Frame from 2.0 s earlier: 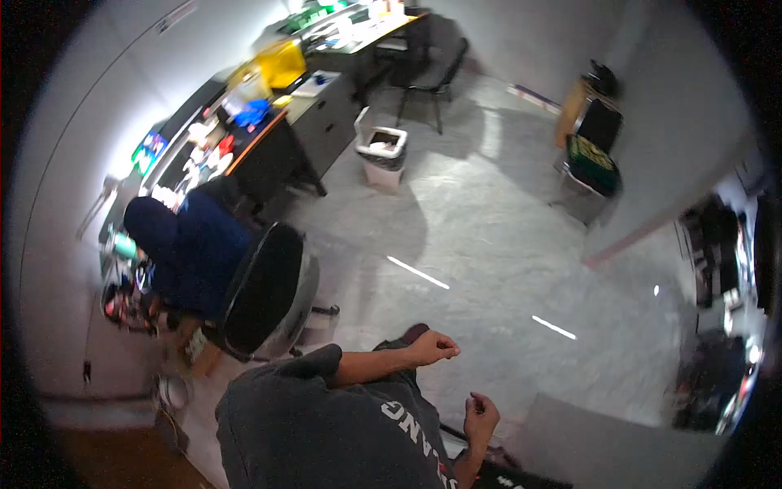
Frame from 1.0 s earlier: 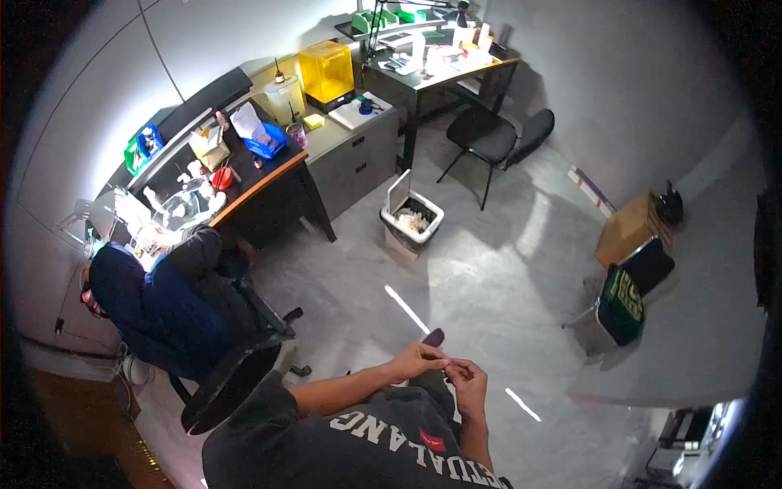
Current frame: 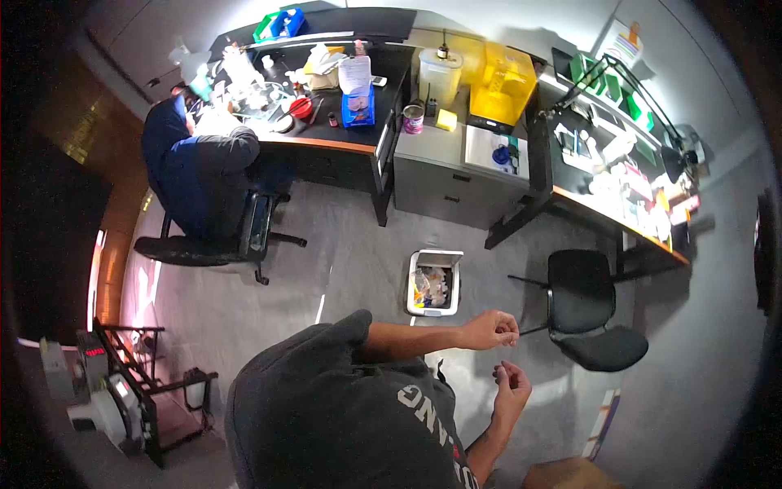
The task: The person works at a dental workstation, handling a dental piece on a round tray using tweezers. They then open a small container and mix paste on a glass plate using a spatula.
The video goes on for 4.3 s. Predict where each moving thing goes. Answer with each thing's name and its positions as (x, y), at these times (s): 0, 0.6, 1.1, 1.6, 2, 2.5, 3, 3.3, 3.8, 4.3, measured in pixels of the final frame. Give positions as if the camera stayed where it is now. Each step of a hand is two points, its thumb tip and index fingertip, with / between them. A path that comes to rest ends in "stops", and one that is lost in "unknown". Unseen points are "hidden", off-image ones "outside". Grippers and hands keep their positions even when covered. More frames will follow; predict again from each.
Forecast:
white and blue syringe: hidden hidden hidden hidden (296, 108) (545, 262) (625, 265) (644, 224) (647, 198) (620, 193)
small dental crown: hidden hidden hidden hidden hidden hidden hidden (549, 204) (597, 157) (606, 154)
left hand: (515, 338)/(513, 339) (383, 284)/(385, 285) (270, 314)/(273, 316) (267, 314)/(270, 316) (271, 292)/(274, 295) (428, 262)/(428, 265) (529, 253)/(528, 254) (547, 198)/(546, 199) (596, 155)/(595, 154) (605, 152)/(604, 151)
right hand: (501, 370)/(503, 364) (421, 243)/(423, 241) (268, 131)/(272, 127) (270, 131)/(274, 122) (281, 131)/(289, 129) (552, 281)/(553, 286) (628, 283)/(628, 277) (646, 239)/(641, 229) (645, 205)/(644, 203) (623, 196)/(621, 185)

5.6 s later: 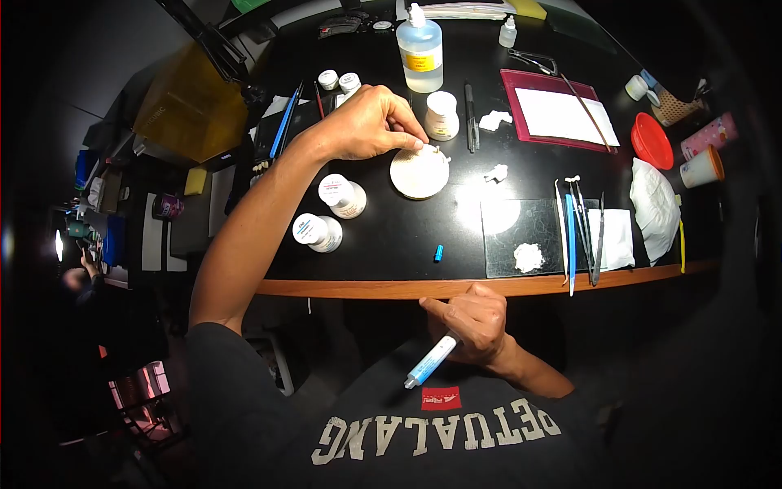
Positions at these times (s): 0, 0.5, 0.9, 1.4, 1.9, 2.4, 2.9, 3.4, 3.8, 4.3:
white and blue syringe: (434, 358) (433, 359) (432, 359) (431, 358) (431, 357) (443, 334) (478, 320) (469, 323) stops
round honeycomb tray: (419, 172) (419, 172) (419, 172) (419, 172) (426, 174) (427, 190) (435, 196) stops
left hand: (419, 148)/(425, 141) (421, 153)/(427, 144) (418, 151)/(426, 144) (418, 154)/(427, 145) (431, 167)/(404, 136) (412, 207)/(434, 167) (437, 187)/(441, 173) (444, 184)/(440, 180) (448, 184)/(447, 179) (444, 183)/(447, 175)
right hand: (432, 318)/(427, 303) (431, 319)/(428, 303) (435, 317)/(427, 302) (435, 316)/(426, 303) (432, 322)/(426, 304) (466, 351)/(448, 320) (495, 337)/(487, 318) (488, 338)/(480, 317) stops

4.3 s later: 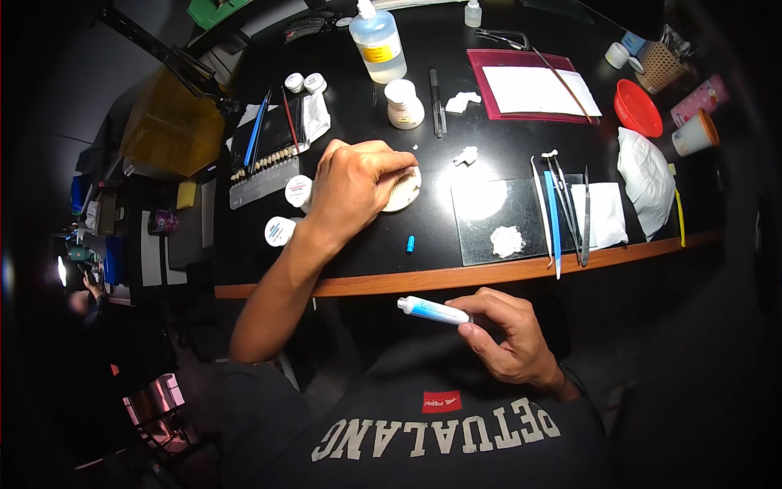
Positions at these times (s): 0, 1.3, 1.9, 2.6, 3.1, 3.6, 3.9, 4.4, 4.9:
white and blue syringe: (440, 313) (464, 291) (429, 232) (417, 227) (425, 223) (419, 217) (422, 218) (427, 219) (416, 245)
left hand: (408, 172)/(410, 164) (407, 211)/(408, 162) stops
right hand: (463, 327)/(453, 308) (488, 306)/(487, 291) (475, 246)/(481, 237) (472, 242)/(480, 236) (478, 240)/(484, 233) (472, 232)/(479, 223) unknown

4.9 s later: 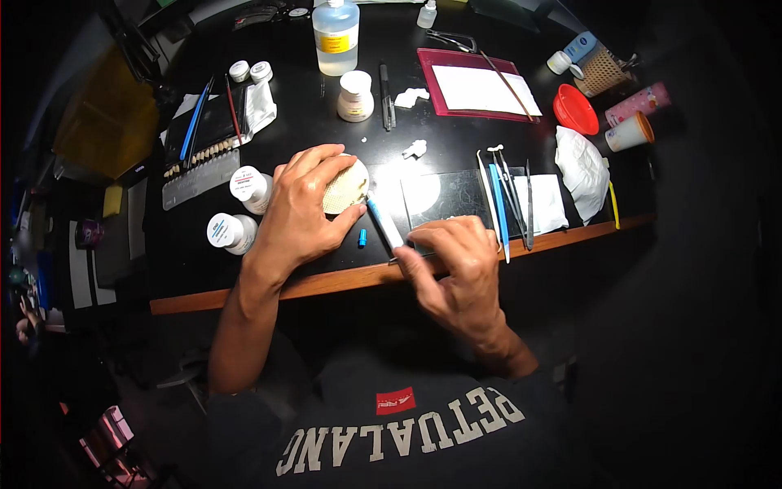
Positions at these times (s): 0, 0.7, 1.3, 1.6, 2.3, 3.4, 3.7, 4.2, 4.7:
metal tweezers: (513, 193) (508, 181) (392, 204) (382, 208) (381, 210) (391, 212) (390, 214) (389, 216) (395, 218)
left hand: (356, 207)/(350, 163) (353, 208)/(350, 156) (337, 233)/(368, 155) (337, 234)/(368, 155) (343, 230)/(363, 151) (353, 226)/(362, 148) stops
right hand: (412, 247)/(422, 240) (513, 190)/(522, 193) (406, 227)/(403, 230) (399, 228)/(394, 231) (399, 229)/(396, 229) (392, 238)/(410, 226) stops

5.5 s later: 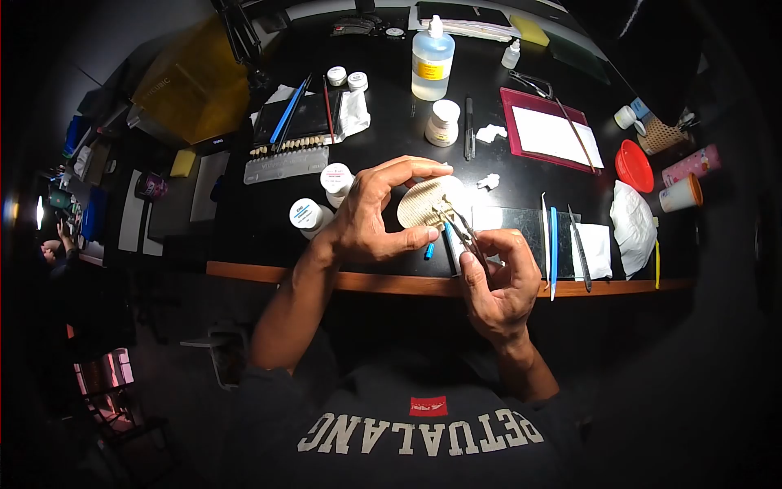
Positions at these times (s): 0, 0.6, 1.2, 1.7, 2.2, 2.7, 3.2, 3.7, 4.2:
right hand: (466, 253)/(479, 238) (472, 244)/(471, 241) (472, 239)/(466, 242) (469, 238)/(464, 242) (469, 236)/(463, 239) (470, 236)/(461, 238) (467, 238)/(456, 234) stops

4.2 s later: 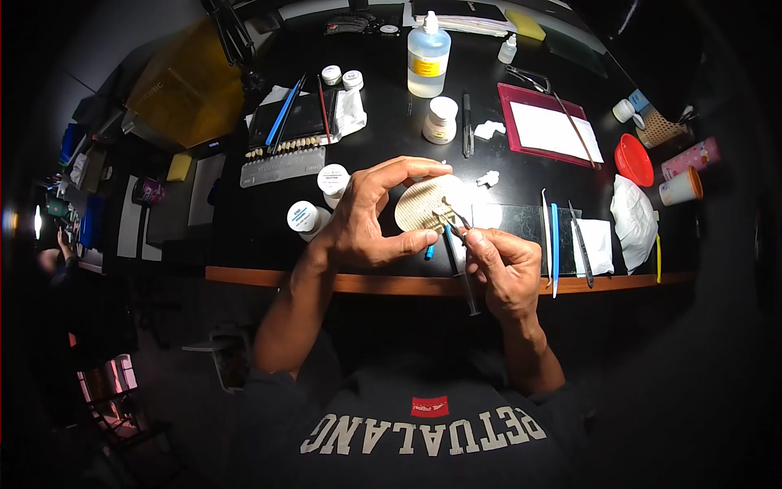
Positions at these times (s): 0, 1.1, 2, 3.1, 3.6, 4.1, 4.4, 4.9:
metal tweezers: (461, 229) (464, 232) (464, 232) (464, 232) (464, 235) (467, 237) (468, 239) (479, 245)
right hand: (468, 237)/(455, 229) (472, 238)/(457, 230) (469, 239)/(455, 231) (471, 239)/(457, 230) (473, 240)/(457, 230) (475, 242)/(459, 232) (476, 243)/(460, 232) (491, 252)/(478, 242)

